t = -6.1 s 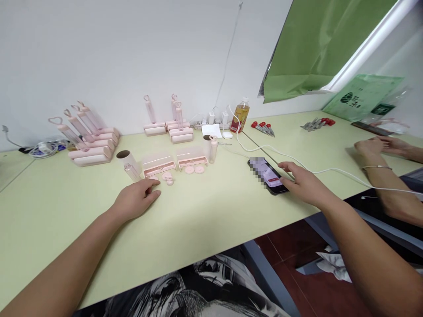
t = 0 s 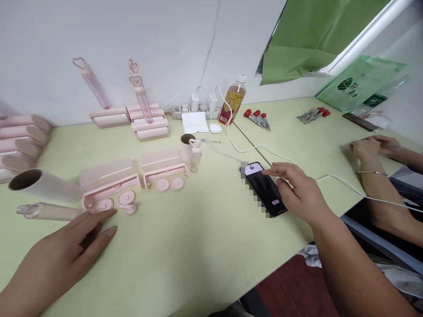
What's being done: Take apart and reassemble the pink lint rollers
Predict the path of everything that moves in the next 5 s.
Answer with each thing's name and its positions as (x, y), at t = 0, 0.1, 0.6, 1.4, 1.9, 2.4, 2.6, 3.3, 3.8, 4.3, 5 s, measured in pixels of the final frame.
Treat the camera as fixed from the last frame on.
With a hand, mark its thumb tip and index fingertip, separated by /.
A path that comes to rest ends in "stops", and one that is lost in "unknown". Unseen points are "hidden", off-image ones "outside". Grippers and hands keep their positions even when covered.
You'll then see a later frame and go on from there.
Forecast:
left hand: (106, 231)/(107, 211) (106, 232)/(107, 211) (107, 230)/(107, 212) (111, 230)/(109, 212) (110, 229)/(114, 213) (110, 235)/(116, 214) stops
right hand: (279, 181)/(266, 173) (281, 181)/(267, 172) (276, 177)/(265, 169) (281, 181)/(272, 172) (283, 199)/(282, 186) (281, 191)/(277, 180) (283, 193)/(281, 183) (284, 195)/(279, 187) (288, 200)/(280, 189) (281, 205)/(283, 187) (277, 205)/(278, 186)

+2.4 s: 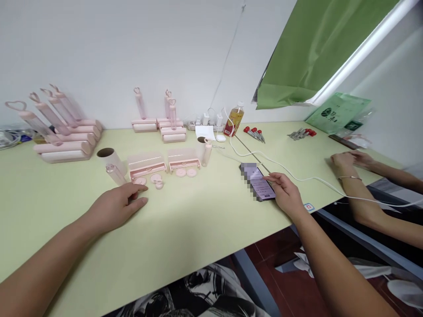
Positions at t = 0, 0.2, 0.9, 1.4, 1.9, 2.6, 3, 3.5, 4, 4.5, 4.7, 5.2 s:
right hand: (272, 184)/(268, 176) (273, 185)/(271, 178) (274, 187)/(270, 181) (276, 190)/(271, 181) (271, 194)/(272, 179) (268, 194)/(269, 179) (269, 193)/(269, 180) (272, 193)/(268, 184) (272, 192)/(267, 184) (260, 198)/(256, 185) (262, 194)/(260, 184) (266, 193)/(262, 187)

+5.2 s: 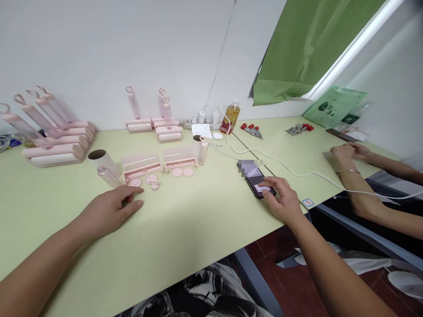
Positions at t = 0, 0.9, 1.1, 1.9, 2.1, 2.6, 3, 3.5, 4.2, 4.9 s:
right hand: (264, 190)/(261, 184) (268, 192)/(259, 186) (265, 193)/(255, 187) (269, 192)/(260, 184) (272, 191)/(266, 180) (271, 193)/(266, 176) (269, 190)/(264, 175) (268, 189)/(263, 175) (261, 181)/(260, 171) (268, 188)/(263, 177)

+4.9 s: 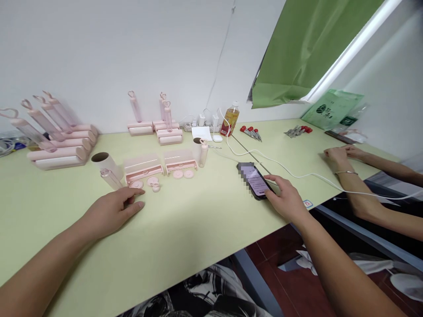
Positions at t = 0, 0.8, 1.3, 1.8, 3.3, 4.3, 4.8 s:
right hand: (267, 189)/(263, 178) (265, 191)/(260, 184) (273, 194)/(267, 183) (272, 198)/(265, 189) (258, 197)/(257, 185) (267, 193)/(267, 185) (263, 193)/(263, 183)

